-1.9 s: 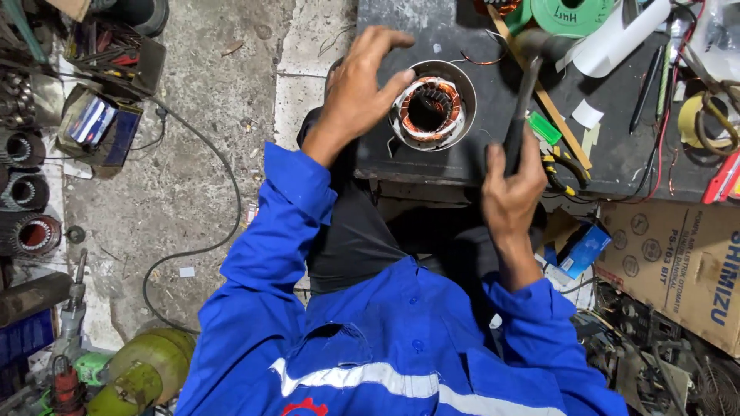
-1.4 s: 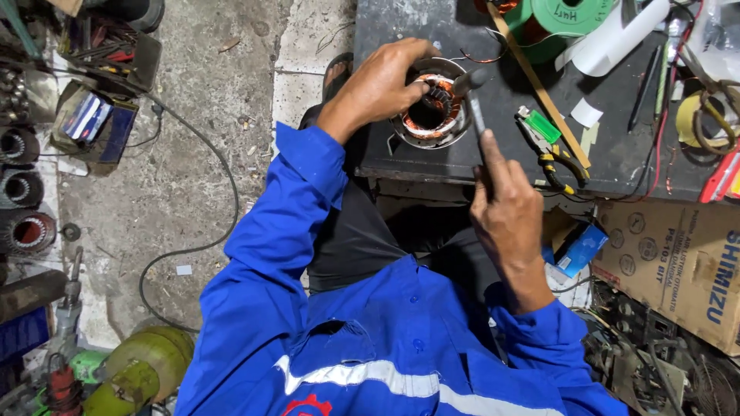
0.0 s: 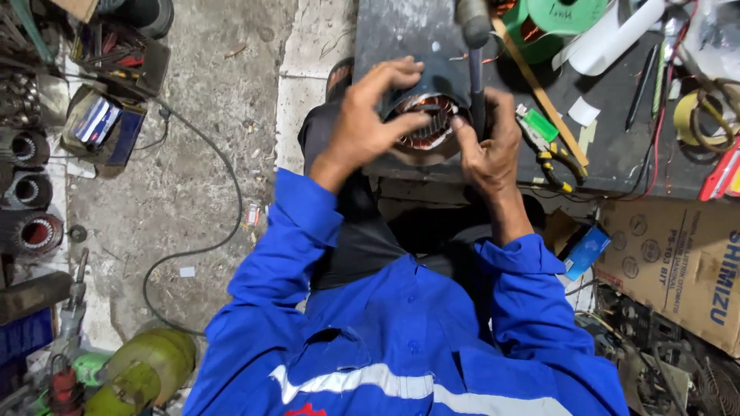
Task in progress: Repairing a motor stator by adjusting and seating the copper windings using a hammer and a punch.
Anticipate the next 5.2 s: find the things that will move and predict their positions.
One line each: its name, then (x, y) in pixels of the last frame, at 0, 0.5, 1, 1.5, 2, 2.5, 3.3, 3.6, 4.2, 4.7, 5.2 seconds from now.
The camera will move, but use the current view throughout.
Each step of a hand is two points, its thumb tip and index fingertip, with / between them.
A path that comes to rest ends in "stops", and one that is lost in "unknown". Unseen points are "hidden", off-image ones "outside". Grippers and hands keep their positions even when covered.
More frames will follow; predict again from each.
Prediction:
motor stator with copper windings in metal housing: (425, 113) (403, 126) (418, 133) (418, 132) stops
hammer with black grip: (476, 75) (468, 82) (460, 181) (460, 179) (458, 174) (445, 179) (450, 187) (453, 185) (462, 184) (467, 197) (502, 128)
left hand: (419, 104)/(414, 82) (418, 73)/(432, 79) (441, 79)/(442, 83) (444, 80)/(444, 85) (426, 60)/(443, 78) (420, 62)/(438, 80) (424, 62)/(440, 80) (418, 59)/(434, 77) (425, 61)/(439, 79) (423, 58)/(439, 75) (428, 65)/(440, 79)
right hand: (458, 118)/(473, 99) (452, 125)/(471, 100) (462, 204)/(470, 172) (463, 206)/(466, 171) (450, 205)/(460, 173) (436, 209)/(445, 176) (446, 208)/(455, 175) (454, 207)/(462, 175) (462, 209)/(461, 180) (469, 209)/(468, 190) (504, 153)/(514, 125)

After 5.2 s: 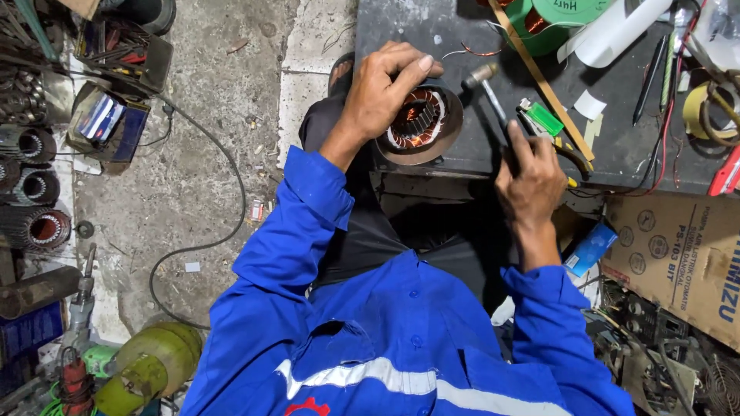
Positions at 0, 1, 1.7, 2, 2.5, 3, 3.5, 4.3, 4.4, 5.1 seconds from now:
motor stator with copper windings in metal housing: (420, 121) (407, 121) (448, 118) (435, 133) (436, 127) stops
left hand: (428, 57)/(441, 72) (381, 91)/(351, 76) (456, 176)/(422, 78) (437, 191)/(416, 96) (424, 122)/(426, 97) (423, 114)/(427, 97) (422, 154)/(423, 146) (403, 115)/(420, 111) (397, 116)/(423, 115) (420, 142)/(424, 146)
right hand: (506, 148)/(517, 119) (451, 119)/(431, 116) (505, 122)/(485, 85) (496, 135)/(477, 100) (451, 117)/(452, 98) (447, 112)/(448, 90) (450, 152)/(437, 134) (458, 131)/(456, 127) (454, 137)/(453, 131) (460, 131)/(453, 124)

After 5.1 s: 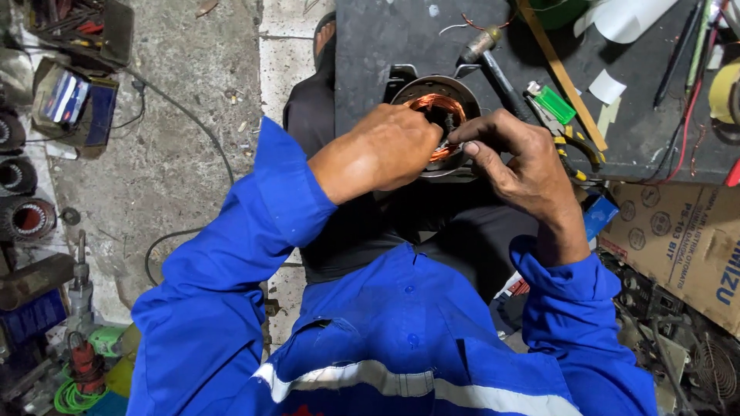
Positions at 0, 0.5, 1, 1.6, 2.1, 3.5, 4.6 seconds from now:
left hand: (417, 142)/(421, 144) (412, 143)/(431, 146) (404, 150)/(426, 142) (410, 128)/(423, 112) (402, 132)/(418, 119) (401, 132)/(417, 117) (394, 129)/(397, 120)
right hand: (462, 139)/(455, 131) (454, 155)/(450, 131) (444, 157)/(437, 142) (441, 143)/(446, 141) (440, 137)/(445, 137) (441, 137)/(433, 130) (445, 111)/(444, 105)

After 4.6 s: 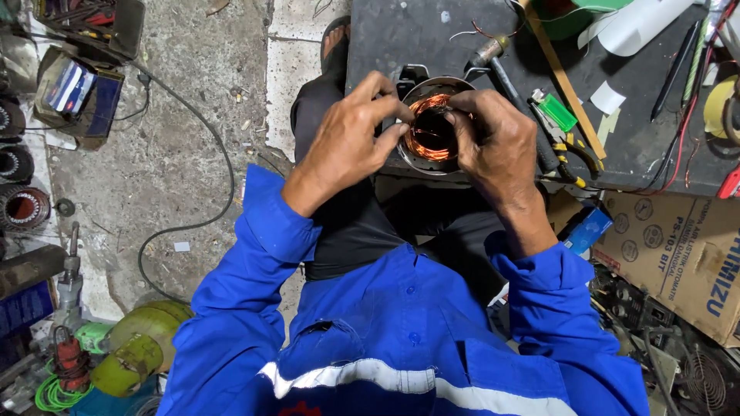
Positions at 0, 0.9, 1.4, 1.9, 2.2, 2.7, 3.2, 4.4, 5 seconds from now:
left hand: (402, 126)/(406, 118) (432, 140)/(440, 130) (438, 134)/(437, 135) (431, 149)/(435, 147) (436, 148)/(435, 145) (406, 123)/(421, 119) (408, 142)/(414, 139) (402, 130)/(423, 125) (413, 125)/(412, 123)
right hand: (453, 110)/(452, 105) (486, 109)/(486, 96) (498, 108)/(505, 96) (514, 140)/(523, 124) (464, 146)/(445, 140) (474, 132)/(457, 130) (457, 136)/(450, 130) (450, 142)/(449, 137) (449, 134)/(454, 130)

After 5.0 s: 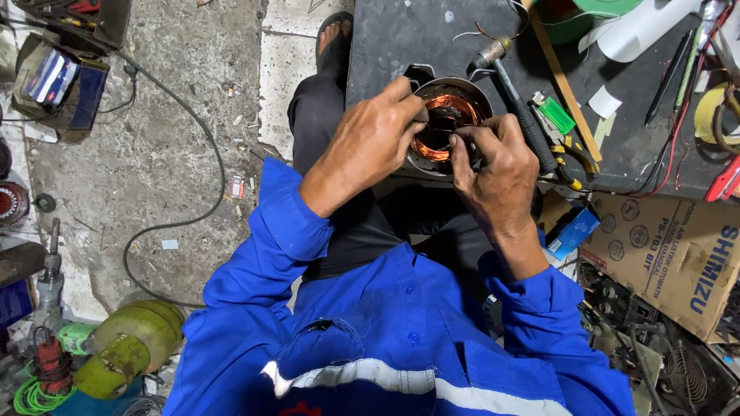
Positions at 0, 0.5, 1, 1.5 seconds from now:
left hand: (418, 125)/(418, 123) (406, 113)/(406, 113) (417, 146)/(416, 142) (431, 144)/(436, 140)

